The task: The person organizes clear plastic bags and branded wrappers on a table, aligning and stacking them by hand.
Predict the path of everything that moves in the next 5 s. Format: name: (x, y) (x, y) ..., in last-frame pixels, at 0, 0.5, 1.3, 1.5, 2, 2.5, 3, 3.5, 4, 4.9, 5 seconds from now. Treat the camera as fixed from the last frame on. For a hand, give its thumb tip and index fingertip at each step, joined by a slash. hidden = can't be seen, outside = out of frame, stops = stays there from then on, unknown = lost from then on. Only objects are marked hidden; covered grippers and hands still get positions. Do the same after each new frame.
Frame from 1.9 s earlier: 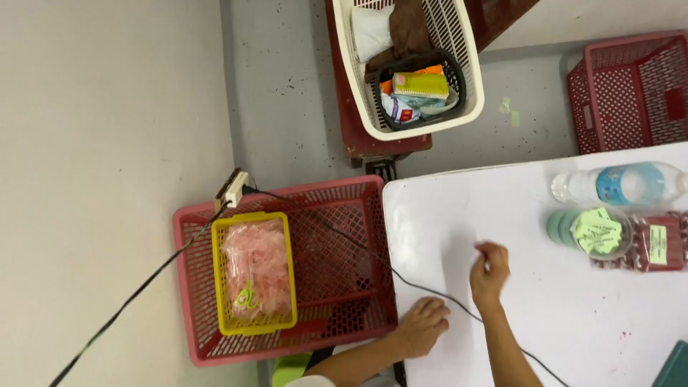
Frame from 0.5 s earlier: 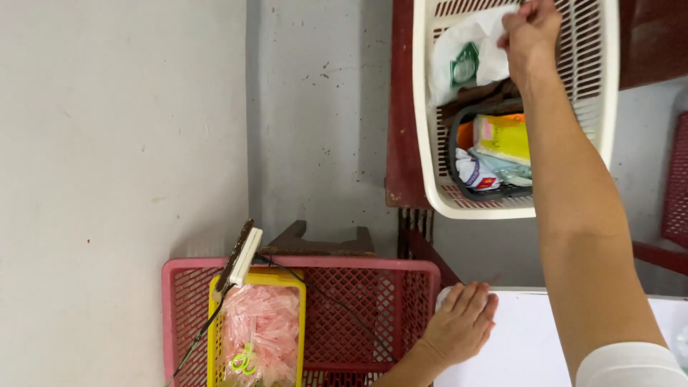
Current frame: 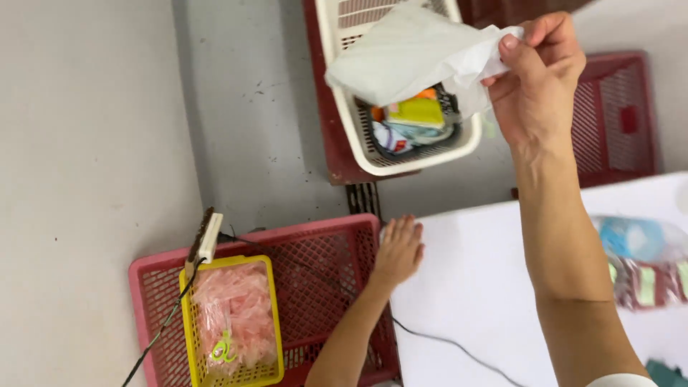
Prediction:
white plastic carrier bag with green logo: (414, 56) outside outside outside outside outside outside outside outside outside outside
left hand: (425, 244)/(421, 223) (479, 384)/(462, 361) outside outside outside outside outside outside outside outside outside
right hand: (504, 36)/(531, 44) outside outside outside outside outside outside outside outside outside outside

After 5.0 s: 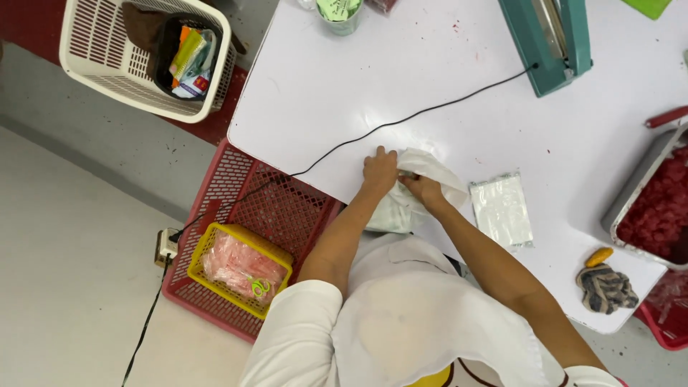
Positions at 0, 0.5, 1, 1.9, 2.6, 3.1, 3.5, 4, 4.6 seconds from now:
white plastic carrier bag with green logo: (411, 187) (407, 204) (410, 204) (434, 217) (440, 217) (439, 217) (414, 224) (426, 197) (424, 193)
green-printed pack of clear bags: hidden hidden (401, 208) (425, 219) (446, 227) (451, 222) (481, 240) (544, 236) (513, 232)
left hand: (397, 170)/(390, 162) (400, 177)/(398, 170) (390, 183)/(390, 178) (425, 202)/(428, 194) (433, 193)/(430, 186) (456, 207)/(448, 188) (417, 201)/(409, 189) (405, 183)/(405, 158) (413, 190)/(387, 166)
right hand: (394, 178)/(410, 176) (390, 194)/(404, 185) (407, 225)/(417, 224) (421, 234)/(429, 230) (450, 243)/(459, 245) (439, 233)/(449, 236) (513, 266)/(521, 274) (570, 235)/(567, 231) (548, 245)/(572, 244)

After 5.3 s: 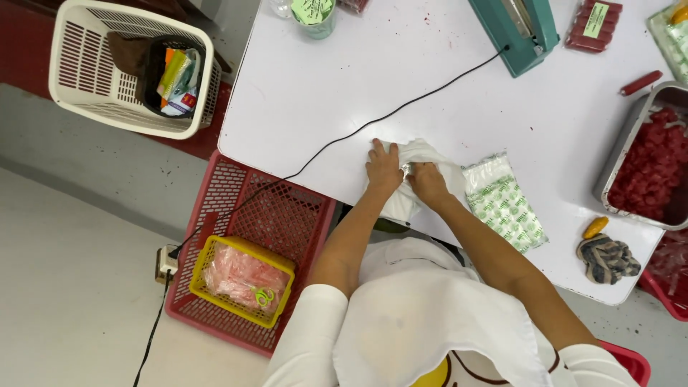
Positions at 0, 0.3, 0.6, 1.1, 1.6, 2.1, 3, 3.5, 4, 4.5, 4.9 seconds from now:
white plastic carrier bag with green logo: (417, 177) (413, 181) (403, 194) (402, 194) (410, 185) (414, 191) (427, 193) (365, 172) (370, 179) (370, 179) (378, 171)
clear wrapper with green print: hidden hidden hidden hidden (419, 185) (434, 174) (444, 203) (527, 180) (508, 205) (495, 185) (495, 185)
stack of clear plastic bags: hidden hidden hidden hidden hidden hidden hidden (491, 170) (504, 190) (498, 178) (498, 178)
left hand: (401, 171)/(393, 147) (393, 172)/(391, 149) (388, 181)/(389, 161) (399, 172)/(400, 165) (401, 165)/(407, 155) (400, 187)/(409, 160) (411, 194)/(419, 165) (354, 173)/(341, 161) (420, 187)/(414, 176) (380, 222)/(380, 190) (365, 176)/(364, 166)
right hand: (409, 177)/(415, 164) (405, 171)/(414, 168) (405, 182)/(411, 185) (406, 194)/(411, 195) (426, 215)/(431, 213) (436, 194)/(445, 184) (445, 213)/(444, 215) (574, 195)/(582, 191) (517, 230)/(532, 226) (500, 201)/(495, 197) (410, 217)/(391, 200)

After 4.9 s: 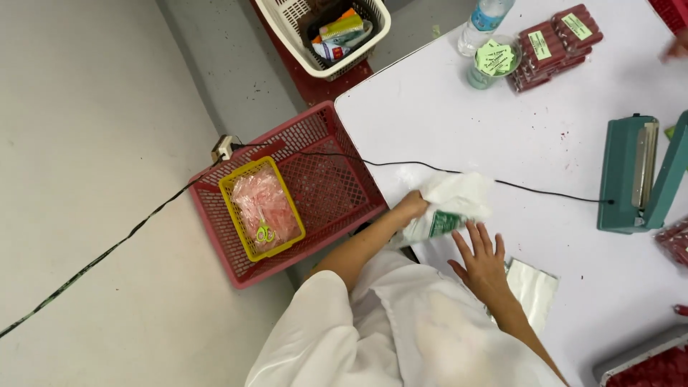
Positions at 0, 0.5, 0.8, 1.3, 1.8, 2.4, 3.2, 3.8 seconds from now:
white plastic carrier bag with green logo: (446, 207) (432, 247) (463, 206) (382, 168) outside outside stops
clear wrapper with green print: (531, 296) (531, 296) (531, 296) (531, 296) (531, 296) (531, 296) (522, 326) (470, 284)
stack of clear plastic bags: (531, 292) (531, 292) (531, 292) (531, 292) (531, 292) (531, 292) (523, 312) (468, 274)
left hand: (435, 202)/(436, 195) (410, 203)/(409, 196) (431, 215)/(416, 209) (350, 134)/(340, 131) outside (461, 232)/(468, 232) (520, 298)/(536, 274) (455, 256)/(456, 236)
right hand: (451, 257)/(454, 231) (429, 268)/(437, 262) (447, 202)/(452, 211) (411, 183)/(404, 197) (437, 247)/(441, 250) (417, 298)/(410, 292) (450, 310)/(456, 296) (474, 331)/(471, 321)

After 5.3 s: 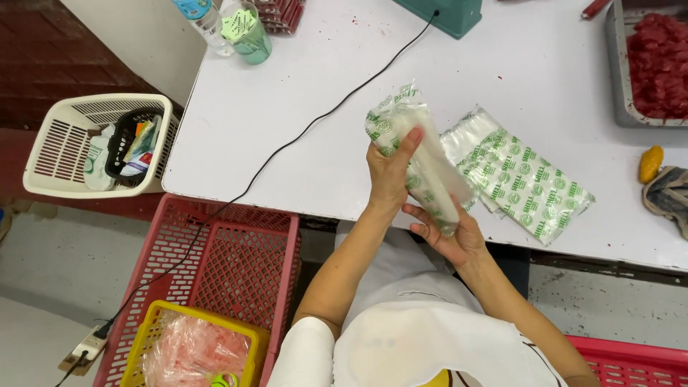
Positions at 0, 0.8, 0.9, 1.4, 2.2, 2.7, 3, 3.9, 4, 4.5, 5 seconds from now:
clear wrapper with green print: (414, 156) (428, 111) (418, 117) (338, 148) (336, 141) (329, 134) (353, 142) (352, 151) (353, 148) (353, 150) (372, 183)
stack of clear plastic bags: (427, 163) (458, 184) (459, 183) (444, 191) (464, 190) (489, 185) (484, 183) (490, 184) (489, 183) (487, 186) (399, 163)
left hand: (422, 131)/(408, 121) (391, 108)/(428, 81) (377, 101)/(420, 79) (277, 115)/(307, 85) (250, 108)/(278, 74) (225, 119)/(247, 90) (276, 130)/(294, 121) (406, 169)/(407, 178) (398, 172)/(401, 181) (380, 175)/(387, 185) (410, 224)/(406, 227)
right hand: (452, 194)/(425, 189) (476, 218)/(469, 196) (478, 219)/(468, 193) (453, 213)/(445, 181) (478, 213)/(482, 192) (498, 207)/(505, 188) (494, 206)/(505, 189) (503, 203)/(497, 198) (503, 204)/(498, 198) (499, 204)/(501, 194) (410, 178)/(416, 172)

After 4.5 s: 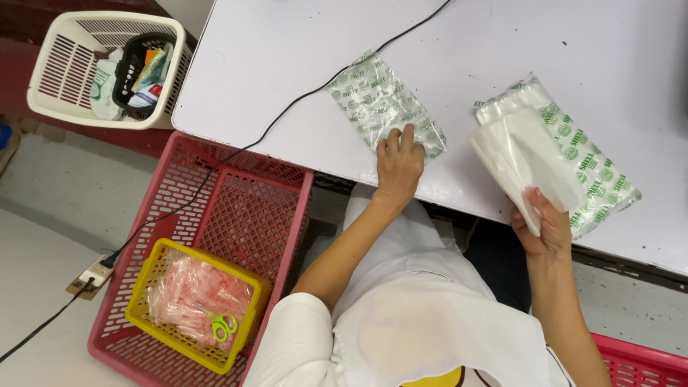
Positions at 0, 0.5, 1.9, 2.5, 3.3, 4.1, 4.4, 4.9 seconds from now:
clear wrapper with green print: (385, 108) (401, 147) (384, 106) (367, 156) (244, 280) (235, 291) (235, 291) hidden
stack of clear plastic bags: (525, 167) (430, 129) (418, 127) (497, 135) (444, 115) (441, 143) (487, 183) (510, 206)
left hand: (409, 140)/(414, 151) (433, 196)/(428, 199) (411, 144)/(414, 130) (365, 164)/(378, 150) (263, 274)/(258, 273) (339, 222)/(335, 199) (493, 178)/(477, 167) (510, 193)/(500, 184)
right hand: (533, 188)/(538, 178) (440, 147)/(446, 142) (443, 146)/(441, 147) (497, 131)/(482, 114) (469, 131)/(463, 125) (461, 167)/(459, 164) (505, 204)/(515, 193) (579, 255)/(532, 231)

